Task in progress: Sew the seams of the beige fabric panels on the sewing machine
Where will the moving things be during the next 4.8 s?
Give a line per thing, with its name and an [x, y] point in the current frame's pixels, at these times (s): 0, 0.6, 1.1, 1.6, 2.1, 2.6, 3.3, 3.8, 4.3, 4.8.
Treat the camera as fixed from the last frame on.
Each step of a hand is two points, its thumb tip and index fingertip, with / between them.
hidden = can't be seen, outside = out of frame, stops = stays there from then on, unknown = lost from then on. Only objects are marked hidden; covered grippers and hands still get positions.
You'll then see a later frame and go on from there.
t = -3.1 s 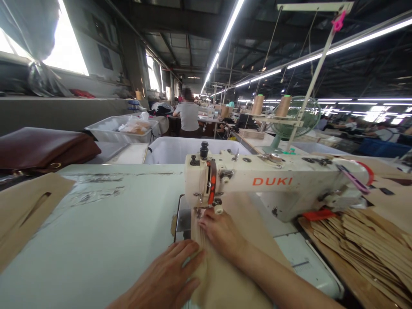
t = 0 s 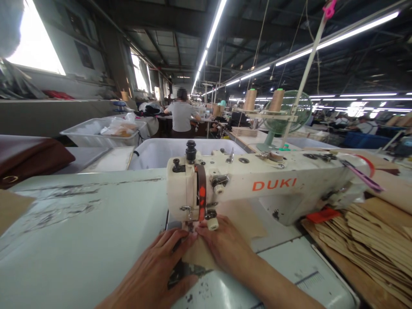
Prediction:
beige fabric panel with zipper: [225, 230] [224, 242] [229, 274] [254, 267] [248, 259] [246, 259] [248, 277] [236, 301] [236, 301] [236, 294]
pink thread snips: [362, 177] [362, 177] [362, 177] [362, 177] [362, 177] [362, 177] [362, 177] [359, 177] [274, 221] [197, 261]
left hand: [191, 274]/[198, 235] [194, 272]/[200, 237] [185, 274]/[191, 246] [180, 281]/[194, 241] [182, 272]/[194, 235] [182, 273]/[196, 236] [176, 281]/[189, 246] [158, 271]/[169, 258] [156, 260]/[171, 259] [152, 265]/[174, 255]

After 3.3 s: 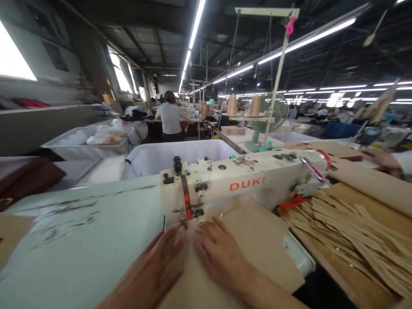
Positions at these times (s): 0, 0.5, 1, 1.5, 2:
beige fabric panel with zipper: [230, 257] [222, 277] [223, 277] [223, 272] [218, 272]
pink thread snips: [314, 171] [310, 172] [251, 212] [191, 252] [183, 252]
left hand: [174, 270]/[184, 241] [158, 264]/[167, 253] [156, 256]/[169, 253] [153, 261]/[171, 251] [149, 257]/[166, 246]
right hand: [204, 243]/[196, 230] [313, 164]/[314, 170] unknown

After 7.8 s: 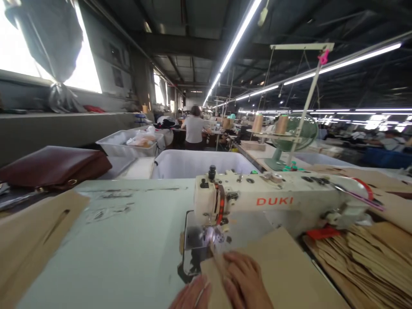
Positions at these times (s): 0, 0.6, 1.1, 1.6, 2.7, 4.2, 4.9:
beige fabric panel with zipper: [264, 279] [257, 282] [267, 293] [268, 291] [258, 278] [275, 295] [280, 294]
beige fabric panel with slot: [37, 240] [37, 240] [37, 240] [37, 240] [37, 240] outside outside
right hand: [227, 280]/[224, 278] [220, 261]/[222, 267] outside [223, 247]/[217, 243] [217, 268]/[207, 251] [216, 280]/[208, 254] [219, 292]/[206, 269]

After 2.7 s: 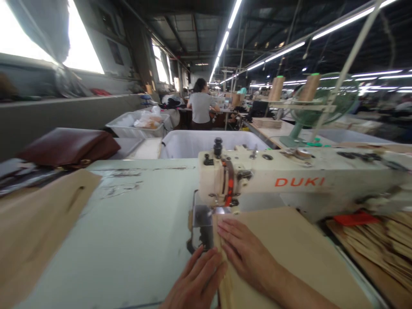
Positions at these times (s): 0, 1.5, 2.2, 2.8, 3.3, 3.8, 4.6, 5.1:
beige fabric panel with zipper: [280, 262] [300, 280] [307, 281] [300, 286] [303, 289] [300, 281] [291, 254] [292, 252]
beige fabric panel with slot: [42, 227] outside outside outside outside [224, 302] [197, 245] [195, 243]
left hand: [226, 287]/[235, 270] [217, 252]/[217, 223] [223, 237]/[221, 229] [225, 256]/[226, 234] [225, 260]/[228, 237] [227, 266]/[227, 234] [220, 251]/[225, 222] [220, 249]/[224, 220]
right hand: [233, 246]/[222, 229] [232, 258]/[223, 233] [236, 269]/[222, 248] [238, 263]/[222, 249] [234, 262]/[223, 249] [238, 236]/[231, 228] [230, 231]/[222, 220] [231, 226]/[223, 219]

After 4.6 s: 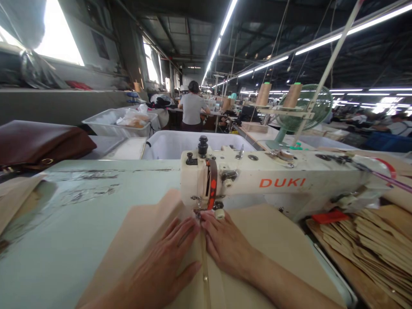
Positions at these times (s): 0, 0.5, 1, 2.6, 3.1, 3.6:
beige fabric panel with zipper: [267, 257] [268, 254] [267, 258] [289, 297] [281, 300] [288, 301]
right hand: [208, 237]/[199, 226] [209, 232]/[200, 224] [210, 240]/[199, 225] outside outside outside

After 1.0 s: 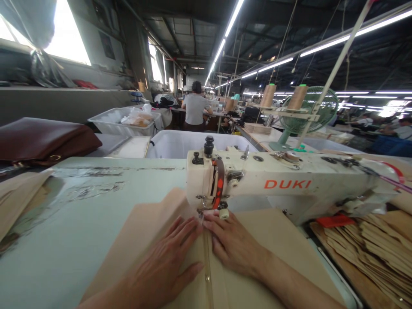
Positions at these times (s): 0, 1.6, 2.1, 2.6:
beige fabric panel with zipper: [270, 259] [293, 299] [284, 302] [292, 303]
right hand: [213, 239]/[202, 225] outside outside outside

